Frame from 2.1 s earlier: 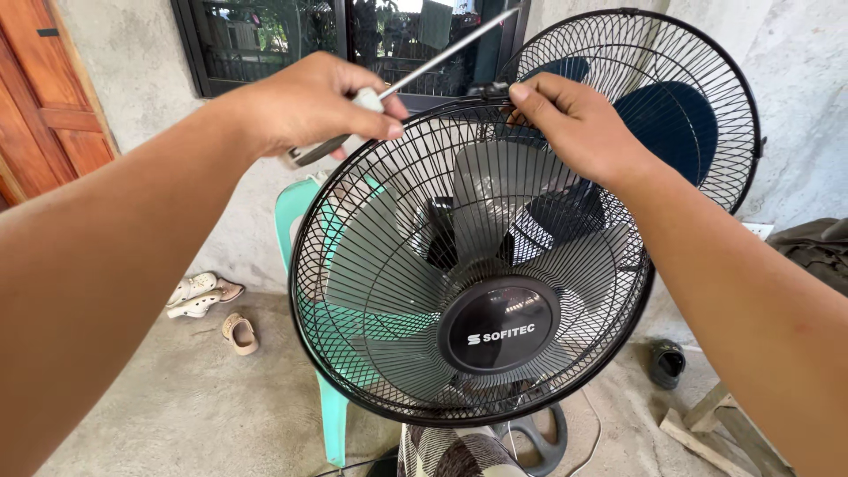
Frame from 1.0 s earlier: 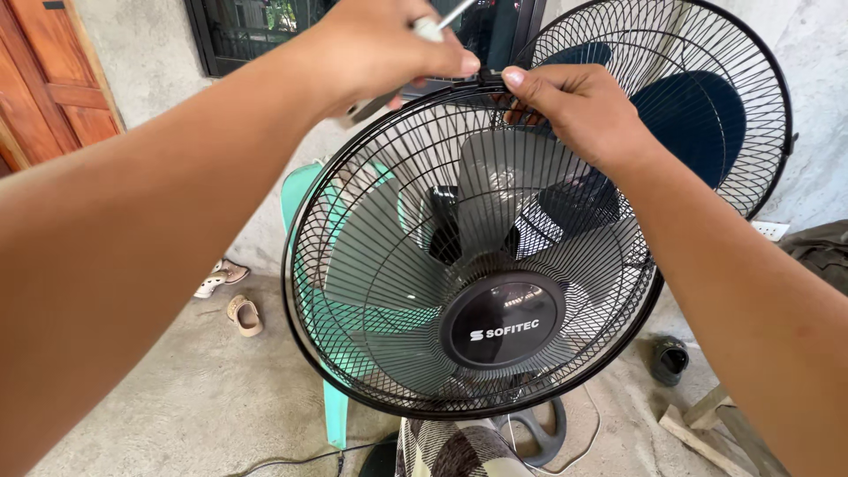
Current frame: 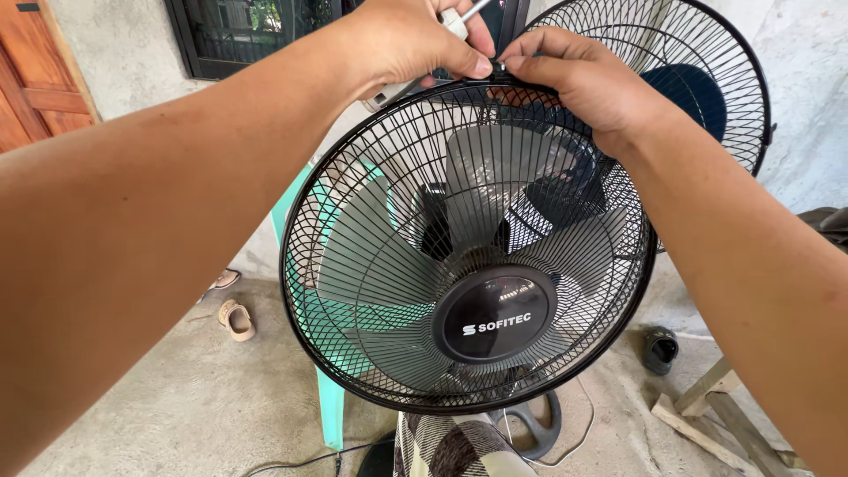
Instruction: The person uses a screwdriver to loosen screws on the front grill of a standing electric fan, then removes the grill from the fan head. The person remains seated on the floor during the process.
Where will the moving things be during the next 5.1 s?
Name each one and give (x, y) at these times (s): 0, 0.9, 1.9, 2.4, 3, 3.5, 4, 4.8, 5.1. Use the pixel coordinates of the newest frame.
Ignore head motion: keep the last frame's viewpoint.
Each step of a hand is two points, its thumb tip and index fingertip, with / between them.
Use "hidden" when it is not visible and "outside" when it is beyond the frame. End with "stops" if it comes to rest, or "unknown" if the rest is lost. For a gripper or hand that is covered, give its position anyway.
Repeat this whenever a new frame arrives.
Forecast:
screwdriver with grey handle: (452, 24) (463, 33) (475, 47) (439, 55) (436, 44) (416, 66) (409, 77) (433, 60) (432, 60)
left hand: (485, 71)/(482, 54) (500, 74)/(488, 60) (491, 87)/(486, 60) (468, 91)/(506, 55) (469, 90)/(475, 65) (461, 97)/(454, 86) (460, 101)/(462, 82) (452, 94)/(462, 70) (446, 98)/(453, 74)
right hand: (514, 60)/(505, 67) (513, 57)/(513, 69) (549, 90)/(548, 94) (557, 81)/(555, 100) (564, 77)/(564, 108) (562, 78)/(565, 117) (566, 76)/(564, 116) (581, 79)/(568, 84) (677, 159)/(715, 144)

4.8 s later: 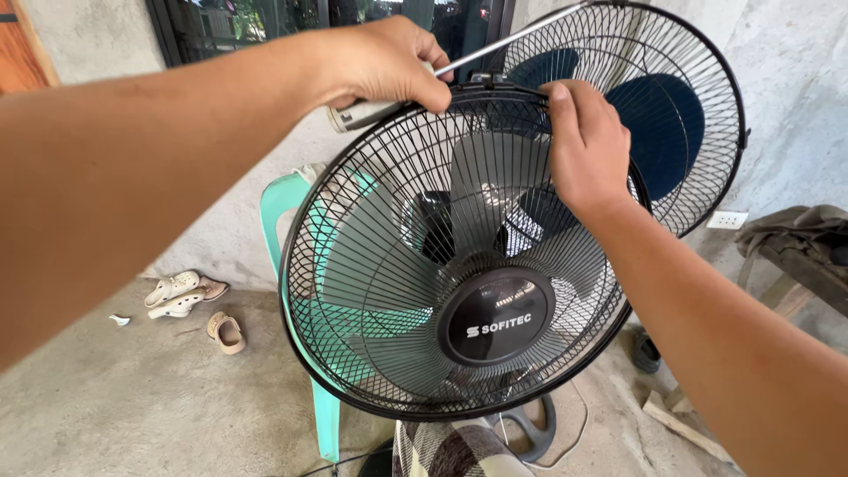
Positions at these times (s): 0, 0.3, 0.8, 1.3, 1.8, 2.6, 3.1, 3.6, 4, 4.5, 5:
screwdriver with grey handle: (421, 77) (421, 77) (425, 81) (436, 82) (422, 74) (416, 79) (417, 76) (409, 82) stops
black Sofitec front fan grille: (472, 260) (469, 261) (485, 262) (503, 267) (492, 256) (500, 257) (501, 254) (501, 250) (505, 252) (497, 249) (492, 252)
black plastic grille rim ring: (488, 81) (482, 83) (477, 90) (491, 88) (476, 78) (470, 77) (470, 76) (472, 80) (469, 93) (477, 87) (490, 83)
left hand: (442, 108)/(449, 86) (435, 112)/(440, 89) (441, 118)/(444, 98) (446, 117)/(452, 96) (433, 114)/(439, 92) (434, 120)/(438, 96) (433, 117)/(438, 93) (447, 110)/(450, 90) (457, 104)/(429, 87) (448, 102)/(438, 94) (450, 103)/(441, 96)
right hand: (563, 92)/(551, 96) (656, 165)/(690, 150) (546, 400)/(514, 389) (527, 392)/(496, 379) (560, 375)/(524, 364) (568, 353)/(539, 339) (591, 364)/(544, 351) (585, 356)/(544, 346) (572, 356)/(547, 348) (599, 349)/(573, 341) (642, 338)/(599, 333)

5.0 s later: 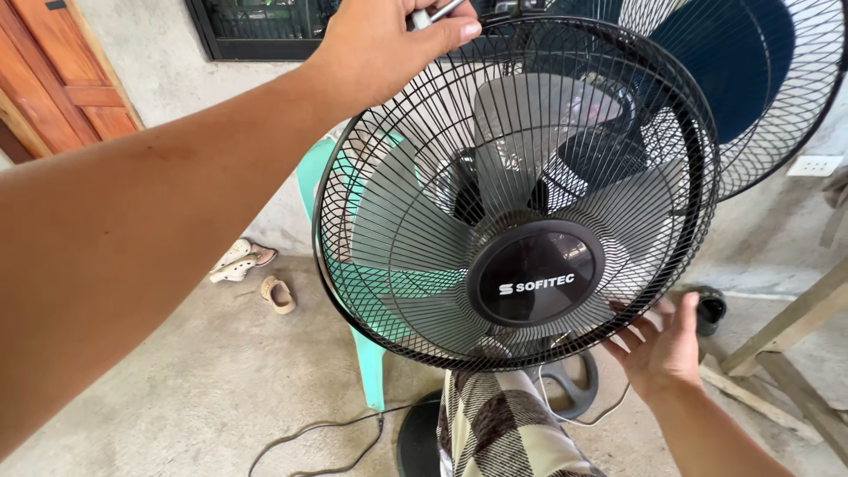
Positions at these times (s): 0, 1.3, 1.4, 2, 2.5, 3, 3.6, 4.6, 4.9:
screwdriver with grey handle: (420, 20) (271, 258) (272, 256) (279, 257) (276, 256) (275, 256) (274, 250) (281, 211) (281, 207)
left hand: (467, 33)/(457, 27) (310, 253)/(313, 245) (309, 253)/(312, 244) (312, 249)/(314, 242) (316, 247)/(318, 239) (316, 249)/(318, 237) (311, 232)/(317, 223) (317, 193)/(326, 194) (319, 186)/(328, 188)
right hand: (693, 300)/(643, 295) (688, 255)/(650, 267) (687, 254)/(650, 268) (683, 250)/(658, 261) (690, 247)/(661, 261) (709, 233)/(675, 238) (709, 213)/(681, 216) (718, 196)/(694, 196) (717, 190)/(690, 191)

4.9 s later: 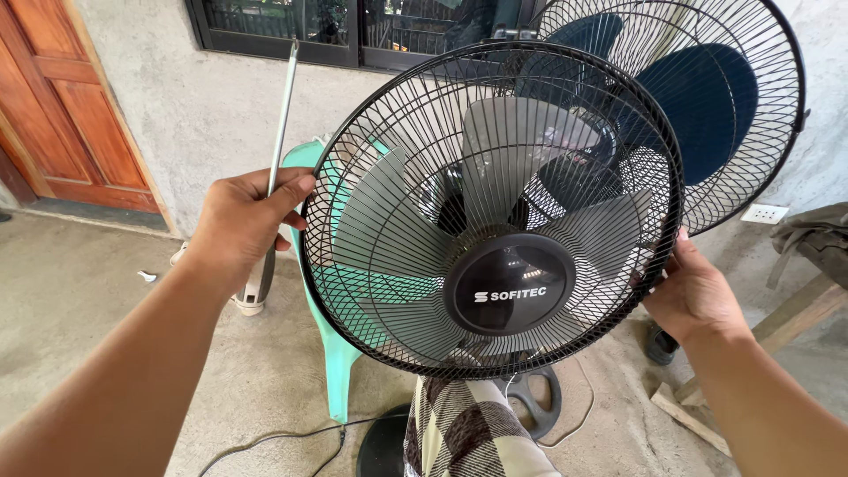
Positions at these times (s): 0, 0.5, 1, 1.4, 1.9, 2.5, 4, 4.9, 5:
screwdriver with grey handle: (270, 199) (290, 145) (320, 93) (334, 81) (335, 80) (337, 81) (388, 61) (383, 64) (382, 66)
left hand: (312, 181)/(320, 185) (340, 126)/(337, 142) (374, 93)/(360, 115) (401, 76)/(391, 89) (403, 81)/(396, 89) (409, 81)/(393, 92) (473, 44)/(443, 49) stops
right hand: (682, 224)/(658, 222) (679, 213)/(661, 205) (685, 177)/(658, 166) (689, 149)/(664, 150) (683, 146)/(663, 149) (680, 146)/(665, 147) (607, 52)/(589, 77) (597, 51)/(579, 58) (599, 54)/(579, 59)

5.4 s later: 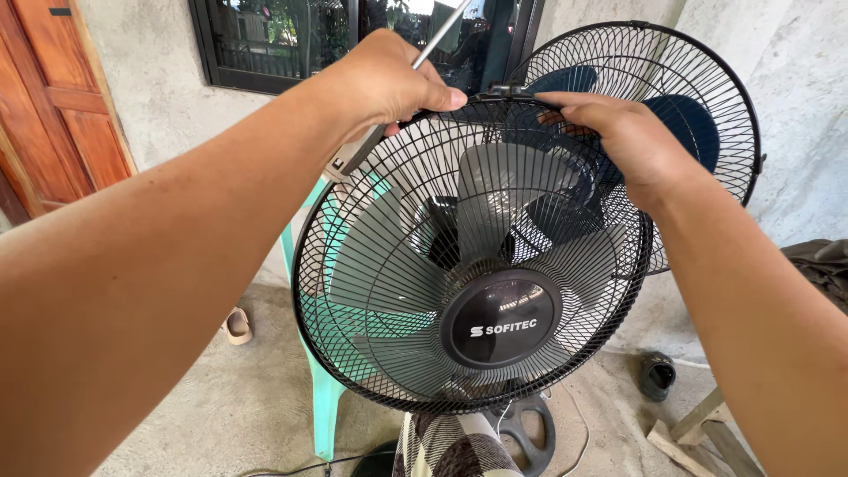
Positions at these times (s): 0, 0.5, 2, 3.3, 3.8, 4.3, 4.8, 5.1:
screwdriver with grey handle: (403, 82) (414, 75) (322, 84) (287, 385) (300, 383) (310, 386) (334, 404) (338, 408)
black Sofitec front fan grille: (478, 265) (480, 266) (476, 265) (475, 268) (476, 265) (472, 265) (466, 264) (460, 263)
black plastic grille rim ring: (505, 91) (502, 90) (488, 98) (499, 99) stops
left hand: (462, 104)/(440, 105) (466, 102)/(444, 100) (369, 18)/(362, 60) (328, 380)/(323, 376) (332, 378)/(330, 373) (341, 386)/(334, 369) (368, 408)/(358, 393) (373, 410)/(361, 392)
right hand: (572, 111)/(538, 100) (514, 101)/(507, 95) (494, 91)/(490, 95) (504, 92)/(500, 99) (504, 91)/(501, 99) (503, 89)/(502, 99) stops

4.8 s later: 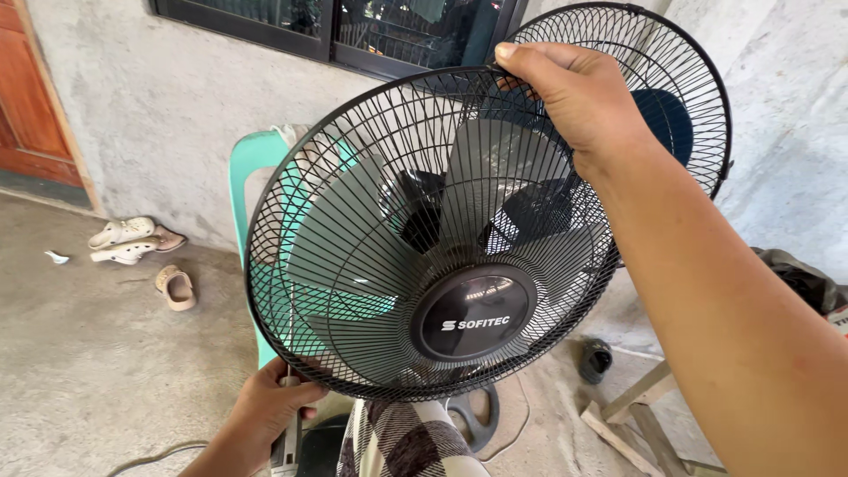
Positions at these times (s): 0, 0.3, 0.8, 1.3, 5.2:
screwdriver with grey handle: (289, 384) (293, 388) (321, 417) (331, 425) (264, 381)
black Sofitec front fan grille: (444, 248) (438, 247) (434, 247) (430, 244) (452, 226)
black plastic grille rim ring: (498, 66) (498, 64) (501, 63) (501, 61) (452, 360)
left hand: (325, 390)/(315, 373) (331, 392)/(319, 372) (351, 398)/(337, 383) (358, 397)/(345, 383) (257, 338)/(263, 340)
right hand: (504, 57)/(500, 70) (503, 55)/(498, 69) (505, 52)/(498, 69) (508, 51)/(497, 67) (501, 74)/(505, 82)

